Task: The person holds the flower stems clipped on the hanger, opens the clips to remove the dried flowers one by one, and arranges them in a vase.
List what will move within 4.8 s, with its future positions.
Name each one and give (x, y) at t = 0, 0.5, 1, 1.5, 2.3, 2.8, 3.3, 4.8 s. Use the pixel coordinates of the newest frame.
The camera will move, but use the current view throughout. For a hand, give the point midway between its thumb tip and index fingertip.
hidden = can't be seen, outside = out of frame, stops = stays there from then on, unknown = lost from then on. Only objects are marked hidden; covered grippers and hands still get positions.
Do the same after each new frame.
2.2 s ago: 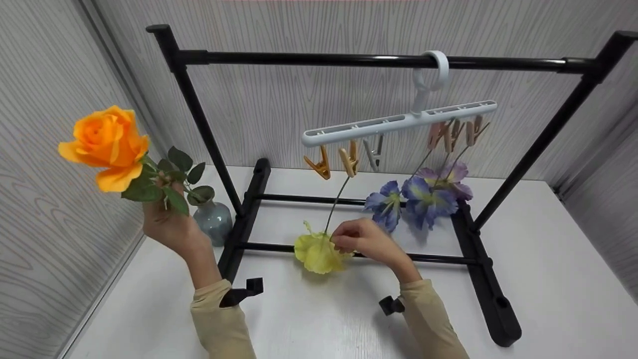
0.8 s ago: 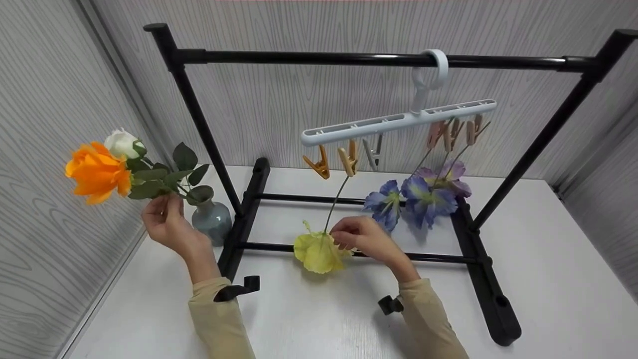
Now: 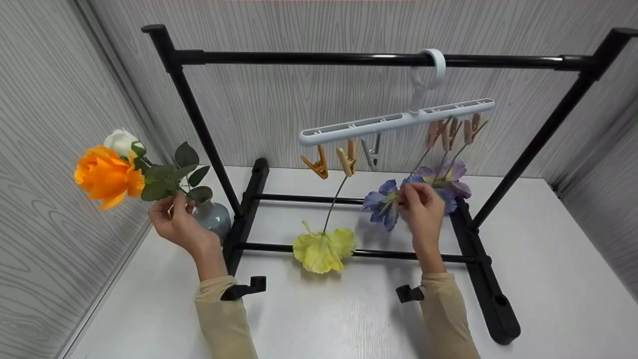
blue iris: (384, 203) (384, 203) (383, 204) (375, 214) (373, 225) (371, 229) (375, 218) (377, 253)
pink clothespin: (433, 134) (433, 134) (433, 134) (433, 134) (433, 134) (433, 134) (433, 134) (427, 151)
left hand: (173, 190) (178, 187) (184, 183) (190, 180) (259, 175) (361, 194) (380, 205) (388, 211)
right hand: (399, 182) (411, 177) (405, 177) (391, 185) (404, 178) (400, 180) (395, 183) (423, 140)

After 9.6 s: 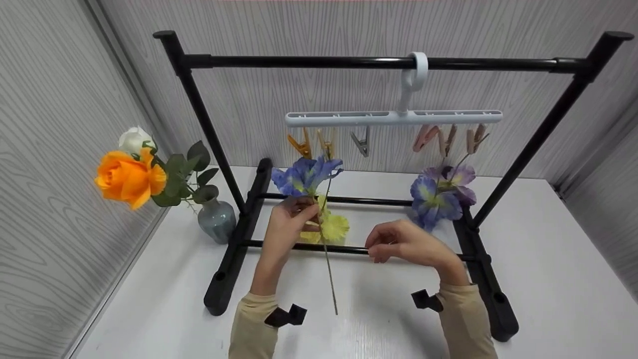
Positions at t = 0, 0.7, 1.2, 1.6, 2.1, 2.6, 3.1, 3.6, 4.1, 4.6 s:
blue iris: (307, 177) (196, 165) (149, 163) (127, 150) (109, 130) (149, 144) (190, 157) (198, 167) stops
left hand: (313, 201) (224, 177) (182, 164) (159, 153) (147, 135) (171, 151) (191, 176) (196, 186) (202, 188) (268, 185)

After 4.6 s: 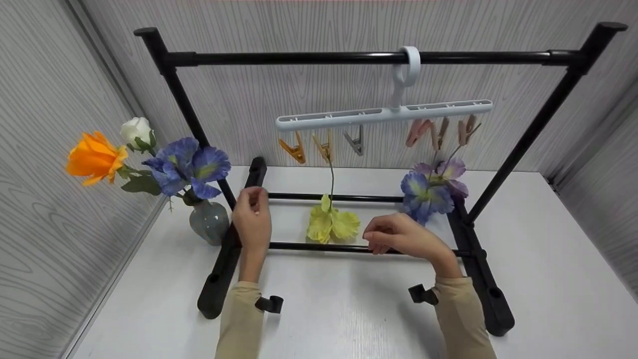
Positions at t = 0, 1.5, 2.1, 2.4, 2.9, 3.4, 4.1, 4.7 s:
yellow iris: (332, 223) (345, 231) (347, 234) (347, 234) (345, 235) (331, 230) (278, 205) (266, 199)
pale yellow clothespin: (324, 148) (324, 148) (324, 148) (324, 148) (332, 154) (337, 154) (334, 154) (327, 150)
left hand: (260, 185) (334, 201) (337, 204) (336, 203) (336, 204) (328, 200) (311, 196) (300, 196)
right hand: (359, 234) (360, 210) (344, 159) (324, 145) (322, 144) (329, 146) (322, 149) (335, 195)

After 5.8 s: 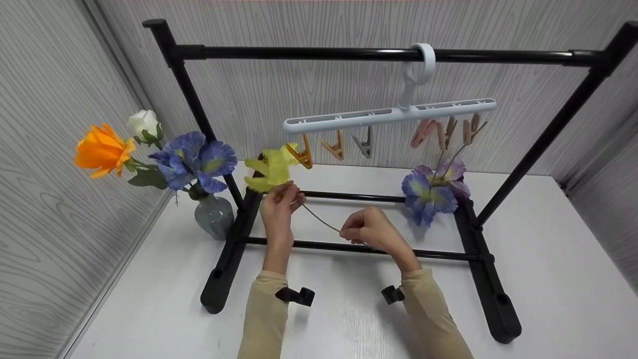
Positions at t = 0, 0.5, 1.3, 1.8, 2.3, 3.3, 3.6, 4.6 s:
yellow iris: (271, 169) (261, 174) (238, 154) (141, 153) (72, 146) (84, 136) (102, 156) (170, 188)
left hand: (291, 180) (287, 177) (273, 167) (201, 153) (143, 147) (141, 157) (154, 167) (200, 192)
right hand: (337, 230) (342, 233) (347, 209) (351, 210) (353, 210) (351, 215) (350, 216) (373, 196)

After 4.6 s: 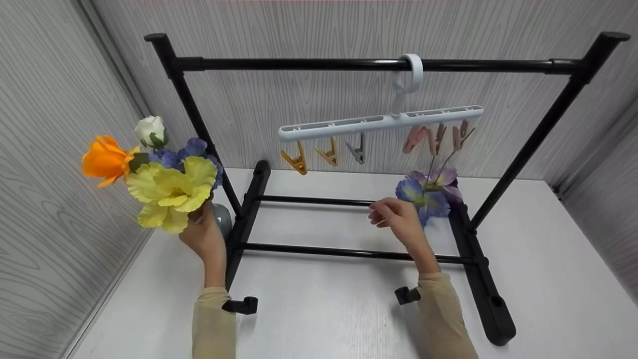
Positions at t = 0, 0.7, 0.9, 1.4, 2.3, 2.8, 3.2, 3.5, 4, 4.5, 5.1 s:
blue iris: (423, 199) (402, 207) (393, 214) (378, 229) (377, 237) (382, 240) (385, 241) (386, 241) (377, 238) (358, 226) (319, 205)
pale blue clip hanger: (387, 121) (387, 121) (383, 122) (378, 118) (369, 115) (365, 116) (363, 114) stops
beige clothespin: (436, 140) (436, 140) (436, 140) (436, 140) (436, 140) (436, 140) (411, 157) (406, 156) (410, 155) (412, 156) (408, 151)
left hand: (200, 196) (244, 197) (256, 197) (301, 200) (369, 212) (378, 214) (380, 215) (381, 217) (376, 216) (365, 211) (345, 204)
right hand: (368, 201) (412, 182) (403, 187) (385, 197) (372, 205) (382, 191) (402, 156) (397, 150) (404, 149) (410, 152) (397, 151)

